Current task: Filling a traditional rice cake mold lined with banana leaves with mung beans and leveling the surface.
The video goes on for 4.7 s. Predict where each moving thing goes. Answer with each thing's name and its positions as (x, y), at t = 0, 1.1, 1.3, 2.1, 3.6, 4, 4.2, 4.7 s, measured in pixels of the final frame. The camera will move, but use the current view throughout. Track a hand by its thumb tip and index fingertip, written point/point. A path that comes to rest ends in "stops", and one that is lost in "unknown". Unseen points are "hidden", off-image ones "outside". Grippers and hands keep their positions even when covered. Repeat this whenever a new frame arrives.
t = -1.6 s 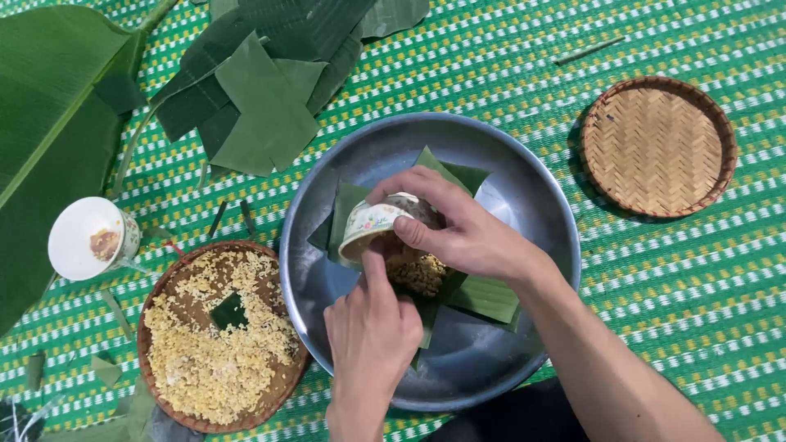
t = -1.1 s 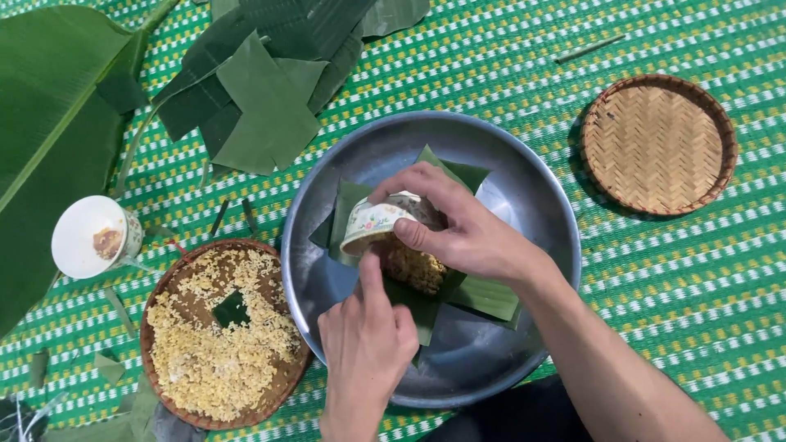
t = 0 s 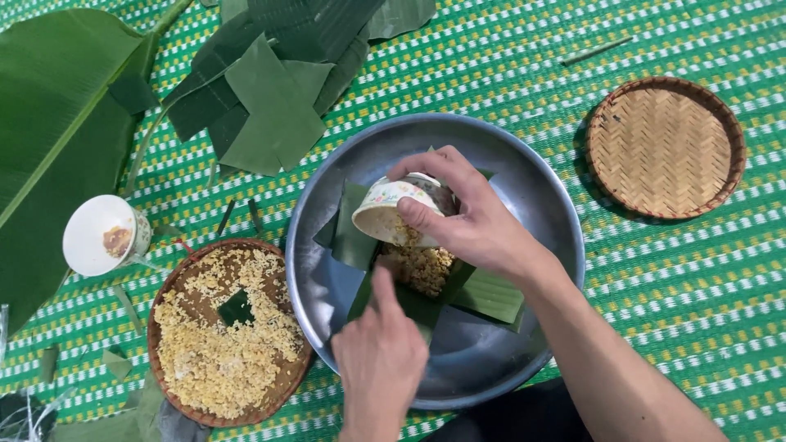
left hand: (399, 318)/(373, 269) (411, 319)/(384, 262) (415, 319)/(399, 276) (404, 278)/(375, 219) (392, 281)/(361, 236) (403, 279)/(369, 233) (408, 281)/(385, 235) (410, 274)/(383, 221)
right hand: (399, 209)/(394, 181) (399, 204)/(396, 176) (399, 202)/(397, 175) (410, 205)/(391, 189) (404, 237)/(384, 200) (409, 229)/(390, 192) (411, 222)/(392, 187) (416, 213)/(396, 179)

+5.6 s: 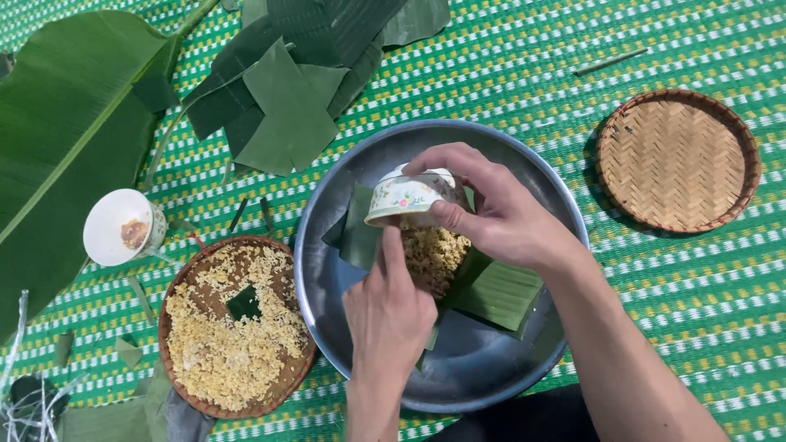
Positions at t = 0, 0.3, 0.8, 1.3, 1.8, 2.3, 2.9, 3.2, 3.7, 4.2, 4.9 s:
small white floral bowl: (413, 200) (414, 200) (412, 200) (410, 196) (411, 198) (409, 199) (407, 198) (409, 197) (420, 189) (433, 189) (445, 176)
left hand: (408, 286)/(387, 225) (413, 298)/(402, 231) (409, 289)/(388, 226) (425, 271)/(405, 212) (417, 278)/(400, 210) (419, 279)/(400, 210) (412, 276)/(390, 215) (409, 279)/(393, 217) (404, 295)/(389, 232) (408, 293)/(396, 236) (414, 292)/(409, 238)
right hand: (427, 211)/(411, 177) (429, 205)/(413, 173) (432, 196)/(414, 170) (435, 190)/(416, 163) (435, 184)/(413, 163) (428, 195)/(411, 171) (425, 200)/(410, 173) (427, 205)/(411, 176) (434, 184)/(421, 159) (454, 158)/(437, 146) (480, 130)/(457, 128)

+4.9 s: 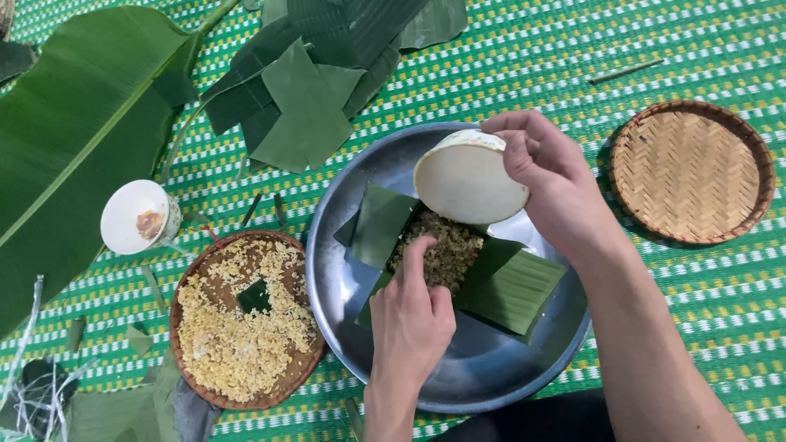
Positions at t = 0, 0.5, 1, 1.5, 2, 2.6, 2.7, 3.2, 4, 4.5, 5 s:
left hand: (431, 291)/(428, 237) (448, 283)/(437, 230) (435, 287)/(418, 238) (407, 290)/(396, 247) (386, 259)/(393, 248) (391, 278)/(391, 254) (413, 283)/(391, 248) (418, 281)/(391, 243) (393, 248)/(400, 231) (385, 242)/(393, 231) (386, 240)/(397, 224)
right hand: (509, 135)/(484, 131) (523, 129)/(495, 122) (520, 135)/(493, 126) (498, 147)/(475, 140) (491, 152)/(469, 144) (500, 143)/(476, 137) (501, 146)/(476, 139) (499, 148)/(477, 144) (500, 145)/(479, 135) stops

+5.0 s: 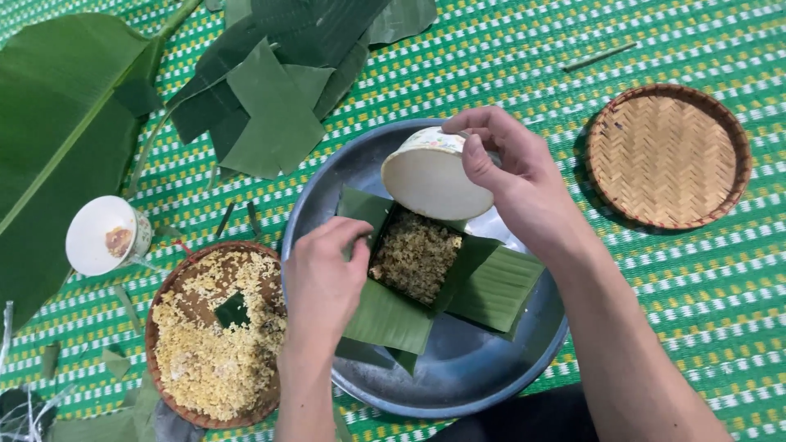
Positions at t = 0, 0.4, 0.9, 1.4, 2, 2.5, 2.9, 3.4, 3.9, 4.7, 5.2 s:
small white floral bowl: (437, 174) (436, 175) (437, 174) (439, 171) (441, 169) (442, 169) (457, 161) (506, 135) stops
left hand: (360, 246)/(371, 229) (364, 246)/(359, 231) (370, 246)/(369, 231) (383, 258)/(392, 246) (380, 220)/(374, 209) (379, 214)/(383, 202) (403, 264)/(402, 250) (439, 260)/(411, 248) (445, 246)/(412, 231) (442, 283)/(398, 265) (425, 291)/(382, 262)
right hand: (464, 140)/(444, 133) (463, 142)/(445, 134) (462, 143)/(444, 133) (465, 141)/(447, 130) (470, 136)/(452, 128) (471, 135)/(452, 127) (497, 116)/(472, 114) (568, 97)/(547, 93) (577, 97)/(552, 95) (579, 96)/(551, 92) (579, 96)/(546, 97)

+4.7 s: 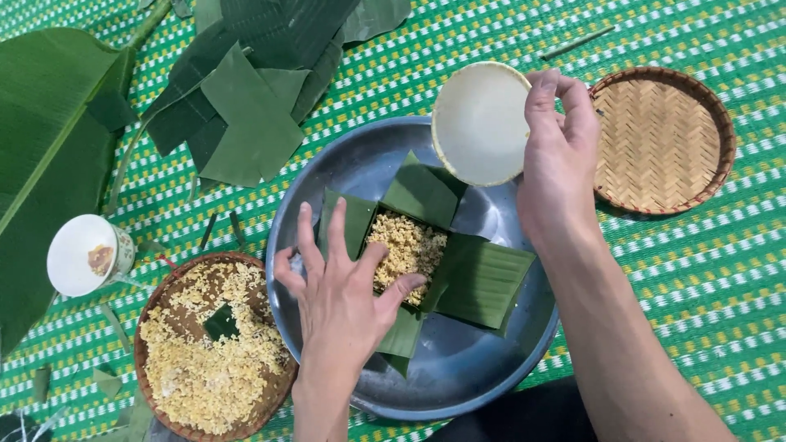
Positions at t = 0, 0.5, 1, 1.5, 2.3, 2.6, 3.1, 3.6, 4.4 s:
left hand: (427, 279)/(383, 264) (411, 288)/(367, 261) (403, 302)/(358, 278) (419, 316)/(380, 281) (454, 304)/(402, 267) (453, 302)/(405, 275) (432, 293)/(382, 272) (398, 273)/(388, 268) (469, 268)/(437, 245)

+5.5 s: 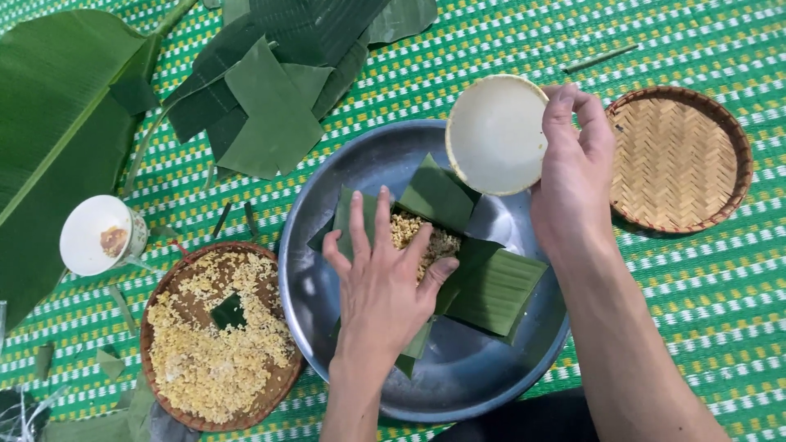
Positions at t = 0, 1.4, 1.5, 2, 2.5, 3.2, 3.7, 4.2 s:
small white floral bowl: (499, 135) (415, 242) (424, 245) (431, 241) (426, 256) (418, 263) (415, 259) (401, 216)
left hand: (457, 257)/(426, 230) (392, 248)/(381, 223) (402, 249)/(391, 227) (419, 254)/(407, 229) (401, 266)/(398, 236) (381, 253)/(400, 231) (377, 249)/(397, 226) (356, 214)/(361, 190)
right hand: (569, 93)/(539, 94) (461, 156)/(447, 173) (461, 154)/(447, 173) (464, 152)/(448, 173) (467, 151)/(451, 172) (470, 142)/(453, 162) (472, 143)/(455, 161) (477, 139)/(468, 149)

